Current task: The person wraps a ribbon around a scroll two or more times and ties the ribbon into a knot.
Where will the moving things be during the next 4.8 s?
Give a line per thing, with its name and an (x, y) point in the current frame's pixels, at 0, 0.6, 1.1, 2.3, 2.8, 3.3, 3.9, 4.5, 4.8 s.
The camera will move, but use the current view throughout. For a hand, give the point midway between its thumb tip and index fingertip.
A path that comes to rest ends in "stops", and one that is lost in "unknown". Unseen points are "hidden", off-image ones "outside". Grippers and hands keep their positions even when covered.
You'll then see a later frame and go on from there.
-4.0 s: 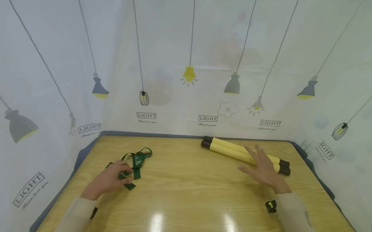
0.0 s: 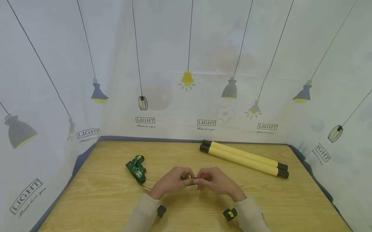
green ribbon: (138, 171) (139, 171) (140, 172) (174, 170) (174, 169) (175, 172) (177, 168) (176, 167) (176, 171)
left hand: (196, 177) (191, 177) (185, 174) (167, 171) (159, 170) (153, 173) (147, 170) (133, 169) (131, 170)
right hand: (195, 179) (200, 175) (202, 172) (216, 164) (224, 162) (231, 160) (236, 159) (239, 159) (243, 161)

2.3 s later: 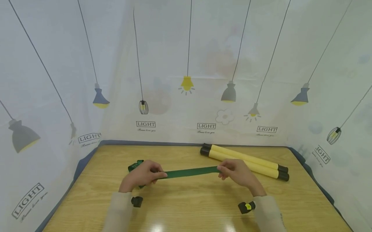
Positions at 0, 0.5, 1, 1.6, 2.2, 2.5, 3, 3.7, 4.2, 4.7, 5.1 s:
green ribbon: (174, 173) (174, 172) (175, 175) (177, 171) (177, 170) (177, 174) (180, 180) (181, 184) stops
left hand: (167, 174) (159, 173) (154, 176) (148, 173) (134, 173) (132, 173) (145, 178) (147, 180) stops
right hand: (217, 167) (225, 164) (232, 162) (237, 162) (239, 162) (243, 164) (245, 172) (249, 179) (250, 181) (246, 172) (239, 158)

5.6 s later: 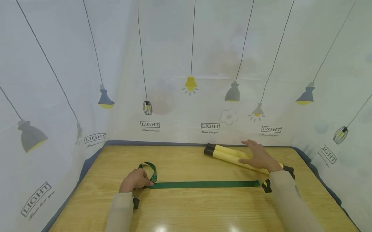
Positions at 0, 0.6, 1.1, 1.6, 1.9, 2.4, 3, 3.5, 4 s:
yellow scroll with dark end caps: (248, 160) (248, 160) (248, 160) (249, 160) (246, 157) (235, 161) (217, 172) (202, 177) (198, 182)
right hand: (237, 149) (237, 152) (237, 156) (238, 157) (237, 155) (229, 157) (214, 166) (199, 171) (194, 174)

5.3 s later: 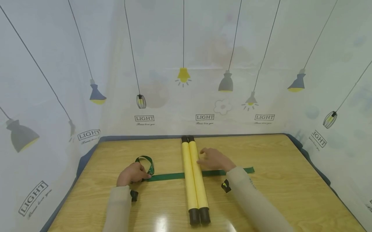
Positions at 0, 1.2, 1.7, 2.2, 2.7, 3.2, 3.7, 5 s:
left hand: (150, 175) (150, 175) (149, 173) (143, 176) (139, 178) (128, 181) (120, 179) (94, 176)
right hand: (199, 155) (218, 169) (220, 167) (226, 163) (237, 159) (247, 158) (256, 156) (283, 158)

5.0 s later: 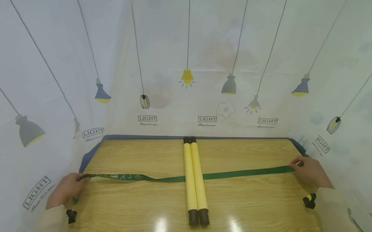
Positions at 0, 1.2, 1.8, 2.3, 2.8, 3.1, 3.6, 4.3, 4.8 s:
green ribbon: (184, 179) (193, 178) (193, 177) (192, 178) (192, 178) (193, 178) (193, 178) (205, 174) (196, 158)
left hand: (96, 173) (154, 176) (158, 180) (158, 179) (159, 178) (159, 172) (168, 153) (186, 153) (196, 159)
right hand: (285, 162) (237, 165) (230, 169) (230, 170) (229, 170) (226, 165) (218, 152) (206, 148) (197, 153)

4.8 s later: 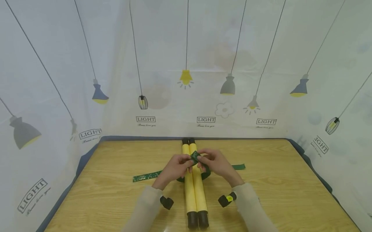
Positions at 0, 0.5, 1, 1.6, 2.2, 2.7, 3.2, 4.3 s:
left hand: (195, 160) (195, 160) (191, 155) (193, 157) (195, 164) (191, 160) (184, 155) (177, 151)
right hand: (196, 154) (194, 161) (197, 163) (197, 162) (198, 160) (199, 161) (201, 158) (209, 153)

